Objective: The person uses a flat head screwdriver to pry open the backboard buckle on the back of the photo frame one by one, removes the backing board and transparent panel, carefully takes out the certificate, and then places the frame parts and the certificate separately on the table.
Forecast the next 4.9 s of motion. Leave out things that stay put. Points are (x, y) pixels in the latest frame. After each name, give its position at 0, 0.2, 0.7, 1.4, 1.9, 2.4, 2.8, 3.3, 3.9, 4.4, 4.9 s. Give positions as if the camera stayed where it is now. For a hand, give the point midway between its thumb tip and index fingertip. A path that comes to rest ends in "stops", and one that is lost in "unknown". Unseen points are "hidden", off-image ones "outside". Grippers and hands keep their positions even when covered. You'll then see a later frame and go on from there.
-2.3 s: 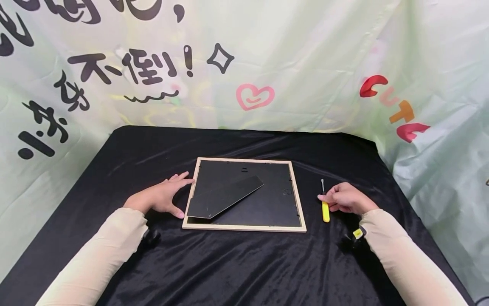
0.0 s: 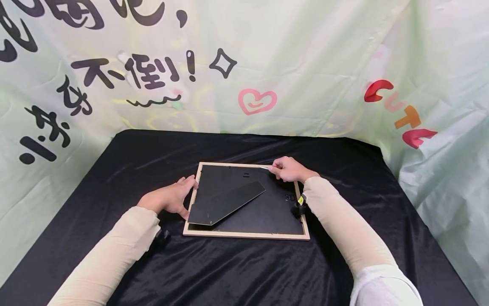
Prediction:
right hand: (277, 172) (274, 173) (269, 172) (280, 172) (282, 172) (285, 174) (287, 173) (288, 174) (287, 171) stops

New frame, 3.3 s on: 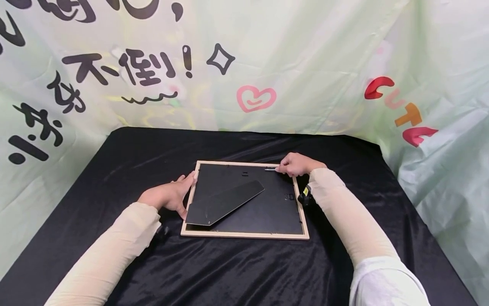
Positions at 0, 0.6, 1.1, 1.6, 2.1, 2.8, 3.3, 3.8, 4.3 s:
yellow-handled flat head screwdriver: (283, 170) (282, 168) (283, 168) (283, 167) (283, 166) (282, 166) (281, 165) (266, 165) (255, 166)
right hand: (287, 173) (286, 170) (286, 169) (287, 168) (286, 167) (285, 167) (284, 167) (268, 167) (256, 168)

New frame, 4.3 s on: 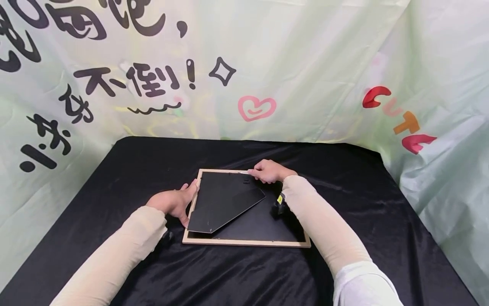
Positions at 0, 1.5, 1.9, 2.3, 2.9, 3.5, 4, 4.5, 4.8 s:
yellow-handled flat head screwdriver: (256, 173) (246, 175) (247, 176) (246, 175) (249, 170) (246, 174) (248, 165) (245, 174) (244, 173)
right hand: (258, 175) (246, 176) (246, 176) (245, 175) (249, 172) (245, 175) (247, 170) (245, 175) (245, 174)

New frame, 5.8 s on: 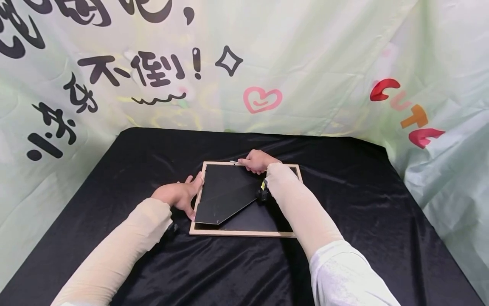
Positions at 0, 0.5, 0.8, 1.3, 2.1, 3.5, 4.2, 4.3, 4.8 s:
yellow-handled flat head screwdriver: (248, 165) (247, 166) (247, 164) (247, 166) (246, 165) (233, 174) (226, 173) stops
right hand: (248, 166) (248, 167) (248, 167) (248, 168) (247, 167) (232, 176) (225, 175) stops

